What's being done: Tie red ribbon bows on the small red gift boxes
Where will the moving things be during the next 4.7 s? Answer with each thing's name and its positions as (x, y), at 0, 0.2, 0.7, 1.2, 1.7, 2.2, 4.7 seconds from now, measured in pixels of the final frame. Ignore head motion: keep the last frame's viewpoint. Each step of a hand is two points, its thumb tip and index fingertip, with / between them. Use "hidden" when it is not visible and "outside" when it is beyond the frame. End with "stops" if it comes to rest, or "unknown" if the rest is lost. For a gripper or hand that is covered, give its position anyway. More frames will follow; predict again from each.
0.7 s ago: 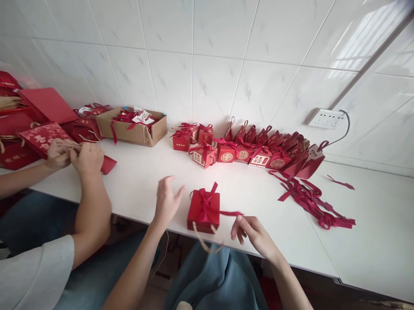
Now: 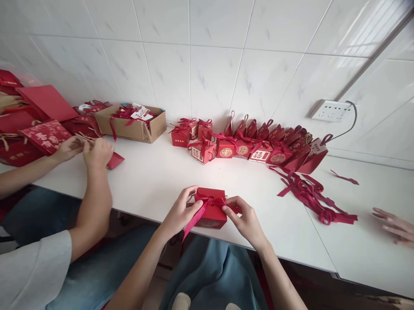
red gift box with gold emblem and satin bow: (210, 208) (211, 208) (230, 202) (227, 200) stops
red hexagonal gift box with cream label: (202, 151) (202, 151) (202, 148) (239, 158) (380, 188) outside outside
bunch of red ribbons: (314, 197) (314, 197) (314, 197) (314, 197) (314, 197) (315, 191) (282, 178)
left hand: (200, 199)/(198, 188) (202, 193)/(197, 199) (204, 158)/(190, 148) (232, 172)/(226, 146) (218, 156)/(216, 153) (202, 165)/(202, 162) (221, 147)/(217, 135)
right hand: (223, 207)/(225, 205) (236, 206)/(234, 208) (233, 216)/(247, 187) (272, 205)/(293, 177) (358, 183)/outside (294, 190)/(316, 185) (325, 168)/(349, 167)

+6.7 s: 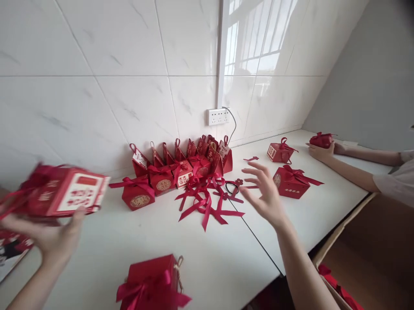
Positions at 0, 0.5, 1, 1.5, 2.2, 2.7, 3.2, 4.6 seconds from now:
red gift box with gold emblem and satin bow: (153, 286) (153, 286) (159, 297) (154, 294) (150, 309) outside outside outside
bunch of red ribbons: (207, 200) (207, 200) (207, 200) (200, 196) (92, 267) (99, 257) (95, 261) hidden

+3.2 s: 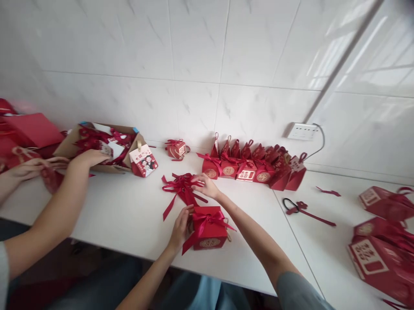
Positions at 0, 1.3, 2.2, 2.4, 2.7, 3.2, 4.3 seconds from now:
bunch of red ribbons: (182, 188) hidden (189, 184) (182, 170) (175, 176) (176, 173) (171, 169)
left hand: (189, 208)/(194, 206) (190, 211)/(196, 208) (193, 214)/(199, 209) (192, 213)/(199, 209) (187, 212)/(197, 209) (190, 188)/(193, 182) unknown

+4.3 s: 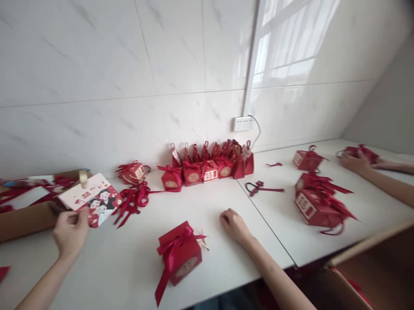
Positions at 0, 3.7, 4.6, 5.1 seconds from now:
red gift box with gold emblem and satin bow: (180, 252) (190, 247) stops
right hand: (222, 217)/(220, 220) (203, 246)/(205, 221) unknown

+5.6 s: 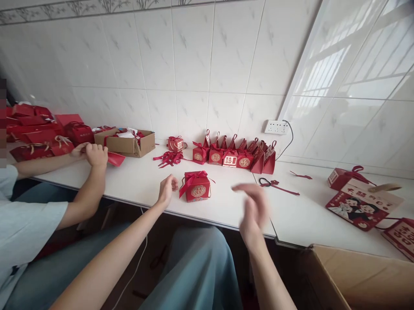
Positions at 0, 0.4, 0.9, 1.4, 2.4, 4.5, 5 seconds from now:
red gift box with gold emblem and satin bow: (197, 186) (197, 187) (197, 188) (201, 189) (200, 193) outside hidden
left hand: (174, 176)/(179, 184) (191, 182)/(186, 190) (185, 201)/(183, 207) (193, 174)/(188, 182) (186, 179)/(182, 187) (334, 307)/outside outside

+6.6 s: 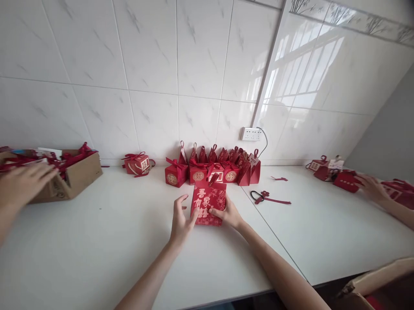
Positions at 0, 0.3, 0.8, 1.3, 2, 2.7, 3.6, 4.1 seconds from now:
red floral gift box with calligraphy: (208, 204) (203, 212) (198, 221) (195, 224) stops
left hand: (196, 205)/(189, 195) (195, 191)/(194, 195) (199, 201)/(195, 199) (198, 202)/(202, 203) (197, 207)/(203, 200) (196, 209)/(203, 200) (199, 205)/(203, 200) (198, 205)/(203, 200)
right hand: (211, 208)/(214, 191) (210, 207)/(212, 192) (207, 207)/(205, 207) stops

